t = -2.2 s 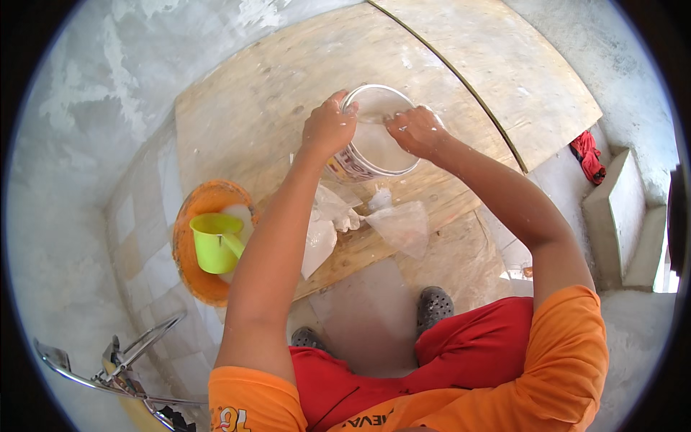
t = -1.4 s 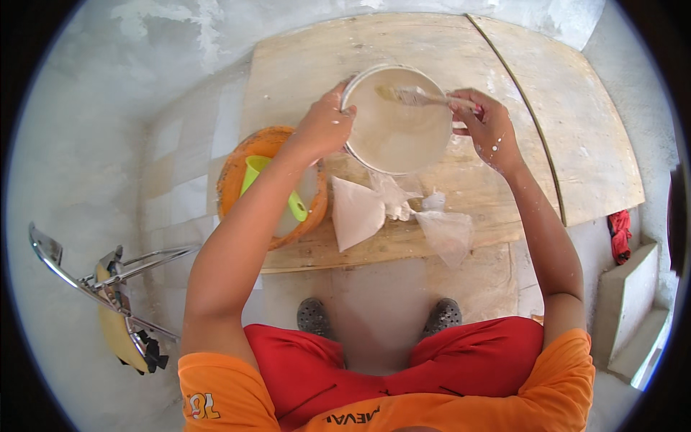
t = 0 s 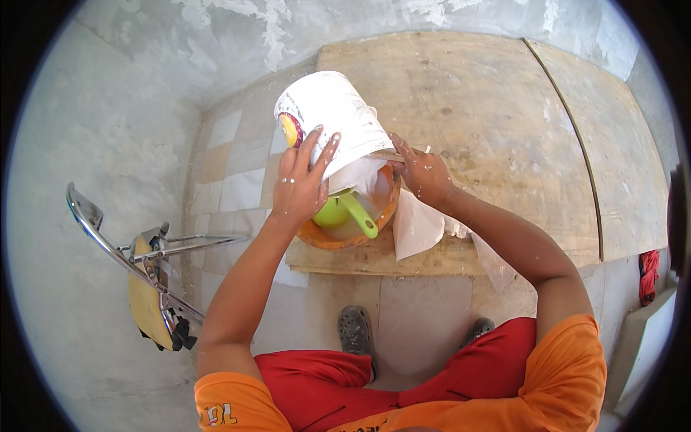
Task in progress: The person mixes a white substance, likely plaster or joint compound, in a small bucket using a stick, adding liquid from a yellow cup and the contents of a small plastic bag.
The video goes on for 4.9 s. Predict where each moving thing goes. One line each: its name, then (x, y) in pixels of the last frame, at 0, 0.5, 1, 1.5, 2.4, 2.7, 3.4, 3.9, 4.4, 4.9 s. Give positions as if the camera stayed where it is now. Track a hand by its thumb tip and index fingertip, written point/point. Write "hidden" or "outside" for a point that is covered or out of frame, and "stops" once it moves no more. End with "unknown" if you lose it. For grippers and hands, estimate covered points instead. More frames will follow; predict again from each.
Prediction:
white plastic bucket: (333, 127) (335, 130) (429, 77) (523, 182) (510, 179) stops
wooden-handled mixing brush: (385, 157) (435, 147) (488, 139) (546, 175) (528, 179) stops
plastic bag of white powder: (417, 225) (417, 225) (417, 225) (417, 225) (412, 220) (416, 226) (416, 237) (466, 244) (459, 248) (460, 249)
left hand: (317, 176)/(340, 139) (332, 195)/(369, 168) (415, 127)/(458, 106) (499, 156)/(501, 144) (419, 242)/(399, 217) (413, 251)/(400, 223) (412, 225)/(407, 205) (465, 234)/(456, 225) (452, 232)/(443, 229) (454, 231)/(451, 233)
right hand: (391, 165)/(393, 134) (397, 172)/(396, 142) (488, 143)/(495, 123) (559, 173)/(565, 153) (431, 215)/(427, 207) (412, 199)/(417, 185) (427, 224)/(426, 220) (473, 233)/(474, 231) (462, 233)/(465, 232) (463, 234)/(459, 230)

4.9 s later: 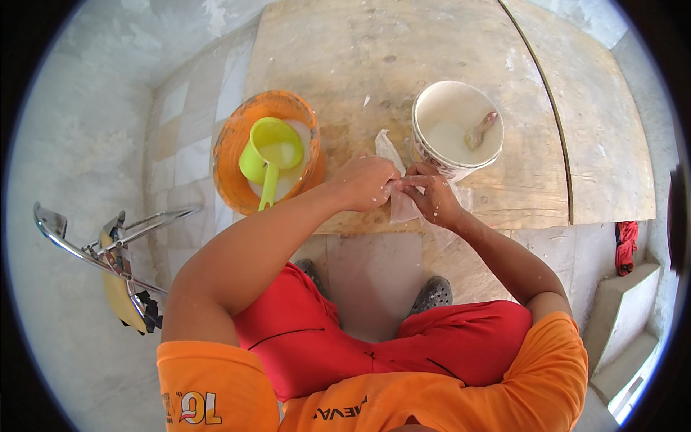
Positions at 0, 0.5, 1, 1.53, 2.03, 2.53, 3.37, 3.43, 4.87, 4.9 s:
left hand: (392, 186)/(390, 188) (394, 184)/(385, 187) (388, 185)/(378, 189) (397, 187)/(389, 181) (399, 181)/(390, 183) (406, 185)/(393, 186) (395, 186)/(389, 183) (398, 187)/(391, 183) (384, 181)/(379, 192) (384, 179)/(380, 190)
right hand: (402, 189)/(398, 184) (406, 189)/(403, 187) (403, 188)/(399, 188) (400, 187)/(399, 188) (397, 188)/(408, 189) (398, 191)/(419, 196) (404, 194)/(409, 195) (402, 195)/(406, 196) (386, 190)/(386, 188) (383, 191)/(383, 190)

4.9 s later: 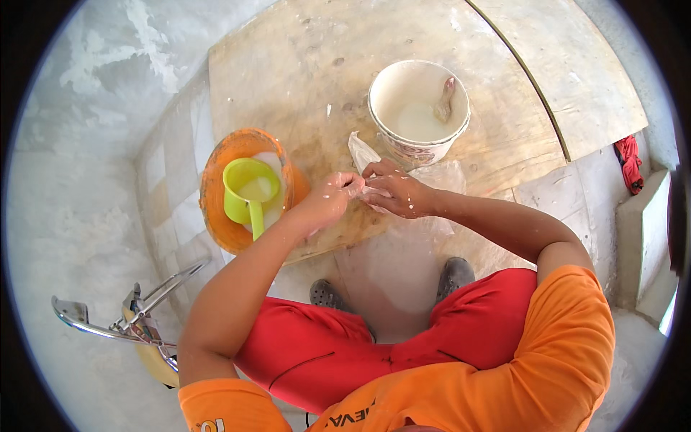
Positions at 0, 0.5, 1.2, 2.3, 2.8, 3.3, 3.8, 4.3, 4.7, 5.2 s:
plastic bag of white powder: (375, 199) (374, 199) (378, 201) (359, 204) (369, 209) (367, 206) (367, 209) (385, 207) (375, 215) (376, 213)
left hand: (365, 182)/(365, 194) (368, 184)/(364, 194) (377, 193)/(369, 189) (361, 187)/(366, 201) (364, 196)/(362, 204) (361, 188)/(361, 200) (354, 190)/(349, 211) (284, 153)/(284, 178) (369, 204)/(360, 193) (367, 189)/(362, 192)
right hand: (369, 194)/(369, 192) (366, 195)/(378, 205) (377, 198)/(384, 204) (366, 208)/(371, 206) (363, 209)/(378, 213) (361, 201)/(370, 204) (373, 209)/(377, 209) (390, 200)/(393, 203) (376, 198)/(381, 209) (372, 199)/(381, 209)

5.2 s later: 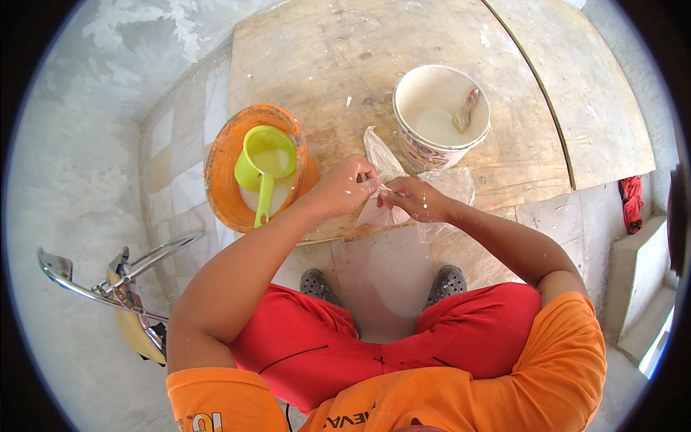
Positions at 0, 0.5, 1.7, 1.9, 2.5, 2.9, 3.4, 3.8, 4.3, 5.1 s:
plastic bag of white powder: (382, 208) (384, 207) (377, 203) (373, 182) (369, 93) (408, 23) (450, 73) (439, 70) (427, 62) (425, 66)
left hand: (378, 183)/(371, 186) (380, 174)/(371, 178) (376, 225)/(375, 179) (394, 208)/(390, 179) (351, 67)/(402, 81) outside/(413, 0) (440, 33)/(460, 39) (432, 37)/(435, 36) (424, 37)/(419, 43) (429, 46)/(417, 51)
right hand: (381, 193)/(388, 206) (387, 187)/(391, 208) (378, 189)/(381, 195) (366, 157)/(370, 174) (377, 57)/(367, 61) (426, 70)/(419, 52) (455, 64)/(460, 72) (437, 59)/(457, 56) (433, 48)/(446, 46) (427, 62)/(441, 53)

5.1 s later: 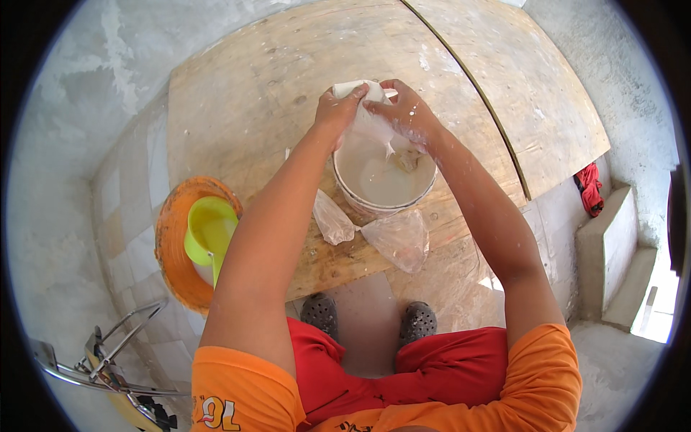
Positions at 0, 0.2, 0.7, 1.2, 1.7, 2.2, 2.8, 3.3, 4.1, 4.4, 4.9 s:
right hand: (366, 106)/(381, 90) (364, 115)/(382, 89) (361, 133)/(383, 97) (363, 130)/(380, 97) (361, 132)/(386, 100) (355, 135)/(386, 106) (362, 129)/(380, 118) (363, 129)/(378, 104) (363, 133)/(382, 99) (364, 134)/(383, 98) (374, 136)/(389, 80)

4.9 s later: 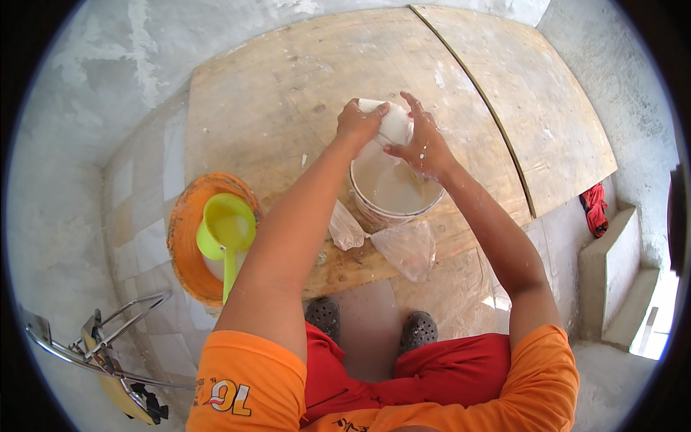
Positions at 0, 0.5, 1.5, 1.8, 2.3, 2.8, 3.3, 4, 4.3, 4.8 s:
plastic bag of white powder: (391, 122) (391, 123) (388, 136) (399, 142) (405, 143) (400, 136) (333, 148) (330, 211) (311, 219) (305, 221)
left hand: (386, 106)/(369, 108) (390, 108)/(373, 108) (377, 150)/(402, 129) (381, 149)/(402, 143) (387, 149)/(393, 150) (392, 133)/(394, 134) (331, 131)/(321, 127) (301, 205)/(300, 203) (275, 214)/(279, 215) (283, 224)/(285, 221)
right hand: (389, 148)/(406, 95) (394, 148)/(397, 98) (396, 140)/(406, 94) (393, 145)/(407, 97) (396, 156)/(404, 107) (402, 171)/(404, 115) (400, 170)/(405, 117) (392, 169)/(397, 126) (392, 172)/(394, 133) (363, 197)/(358, 161)

